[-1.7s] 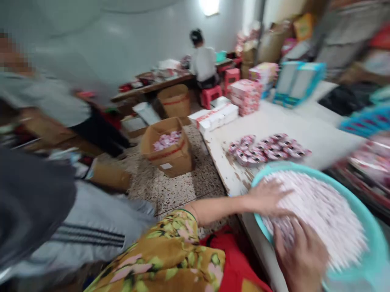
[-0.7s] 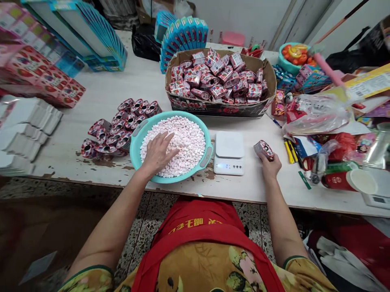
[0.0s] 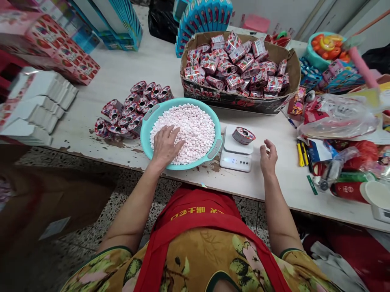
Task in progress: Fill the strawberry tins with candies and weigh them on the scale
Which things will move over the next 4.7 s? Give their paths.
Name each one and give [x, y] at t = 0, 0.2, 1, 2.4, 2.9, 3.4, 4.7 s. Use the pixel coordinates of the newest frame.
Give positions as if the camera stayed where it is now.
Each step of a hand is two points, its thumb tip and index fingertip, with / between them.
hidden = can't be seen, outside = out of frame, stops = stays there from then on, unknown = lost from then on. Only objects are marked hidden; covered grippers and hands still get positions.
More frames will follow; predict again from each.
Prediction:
pink strawberry candy tin: [243, 135] [243, 135] [242, 131] [220, 124] [243, 138] [242, 138] [223, 123]
left hand: [183, 140]/[180, 129] [184, 140]/[180, 128] [183, 133]/[182, 126] [186, 109]/[184, 117] [183, 125]/[184, 125] [184, 126]/[185, 125] [196, 104]/[206, 110]
right hand: [260, 146]/[265, 140] [261, 151]/[268, 145] [241, 132]/[248, 127] [212, 133]/[220, 121] [238, 142]/[247, 135] [274, 151]/[276, 150] [225, 113]/[228, 115]

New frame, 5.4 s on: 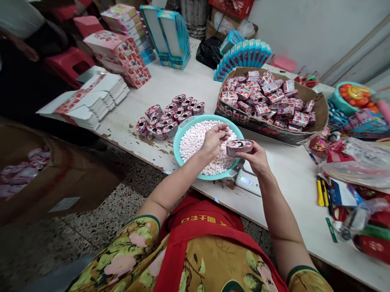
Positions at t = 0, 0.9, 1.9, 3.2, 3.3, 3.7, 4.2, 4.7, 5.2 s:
pink strawberry candy tin: [239, 148] [262, 164] [263, 137] [225, 139] [225, 139] [230, 137] [152, 132] [164, 138] [164, 138]
pink strawberry candy tin: hidden hidden hidden hidden hidden hidden hidden [264, 97] [240, 137]
left hand: [227, 135]/[228, 129] [235, 140]/[234, 138] [266, 142]/[265, 131] [232, 130]/[232, 133] [232, 132]/[232, 133] [225, 126]/[227, 120] [161, 134]/[156, 129] [184, 130]/[183, 123] [222, 143]/[217, 143]
right hand: [237, 154]/[242, 145] [297, 178]/[299, 179] [279, 129]/[286, 125] [223, 144]/[226, 139] [222, 144]/[225, 139] [226, 142]/[228, 135] [247, 105]/[251, 99] [262, 101]/[264, 98] [234, 139]/[237, 130]

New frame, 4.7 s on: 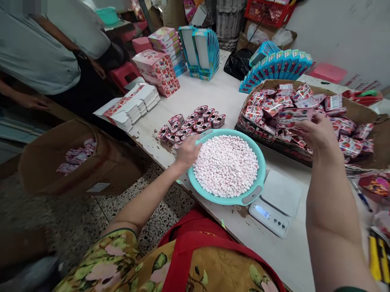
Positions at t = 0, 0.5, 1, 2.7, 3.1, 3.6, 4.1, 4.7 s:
pink strawberry candy tin: [297, 117] [259, 162] [237, 166] hidden [246, 162] [294, 186] [288, 191] [288, 191]
left hand: [200, 143]/[200, 135] [238, 162]/[232, 160] [236, 132]/[232, 137] [256, 126]/[247, 134] [259, 124]/[247, 133] [239, 167]/[236, 164] [241, 171]/[236, 166] [232, 155]/[228, 152]
right hand: [292, 122]/[297, 118] [252, 163]/[256, 152] [224, 169]/[229, 160] unknown

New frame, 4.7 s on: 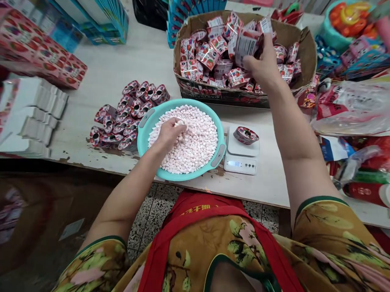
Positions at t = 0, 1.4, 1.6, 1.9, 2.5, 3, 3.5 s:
pink strawberry candy tin: [247, 49] [186, 124] [188, 125] [190, 124] [189, 128] [216, 120] [202, 131]
left hand: [186, 126]/[181, 125] [168, 84]/[167, 100] [172, 83]/[170, 104] [175, 78]/[177, 106] [167, 81]/[179, 106] [195, 134]/[189, 133] [162, 95]/[169, 112]
right hand: [244, 57]/[250, 38] [176, 135]/[180, 126] [178, 134]/[180, 122] [178, 132]/[182, 123] [176, 133]/[178, 121] [206, 123]/[212, 111] [194, 137]/[198, 124]

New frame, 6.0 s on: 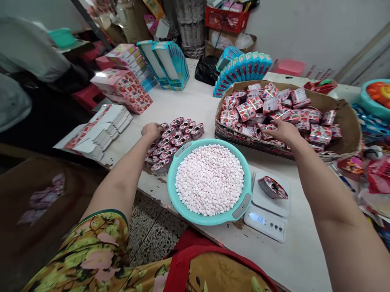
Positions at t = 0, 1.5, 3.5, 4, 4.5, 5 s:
pink strawberry candy tin: hidden [286, 220] [216, 170] [219, 173] [220, 174] [221, 177]
left hand: [163, 129]/[161, 131] [223, 189]/[215, 163] [209, 137]/[207, 149] [219, 140]/[214, 152] [223, 143]/[219, 154] [226, 144]/[222, 156]
right hand: [262, 132]/[270, 126] [294, 215]/[292, 206] [205, 176]/[209, 166] [208, 177]/[212, 168] [209, 178]/[213, 168] [208, 181]/[213, 168]

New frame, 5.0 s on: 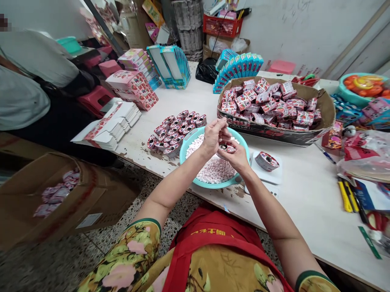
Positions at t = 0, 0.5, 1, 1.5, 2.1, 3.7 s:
pink strawberry candy tin: [267, 161] [267, 161] [267, 161] [267, 161] [240, 123] hidden
pink strawberry candy tin: [227, 148] [238, 154] [243, 155] [307, 192] [283, 170] [270, 162]
left hand: [231, 115]/[228, 128] [219, 137]/[217, 138] [239, 147]/[240, 146] [240, 149]/[240, 147] [236, 129]/[237, 120] [224, 157]/[226, 152]
right hand: [217, 150]/[219, 143] [230, 154]/[234, 145] [236, 156]/[239, 148] [301, 187]/[309, 182] [278, 168]/[286, 162] [255, 96]/[264, 93]

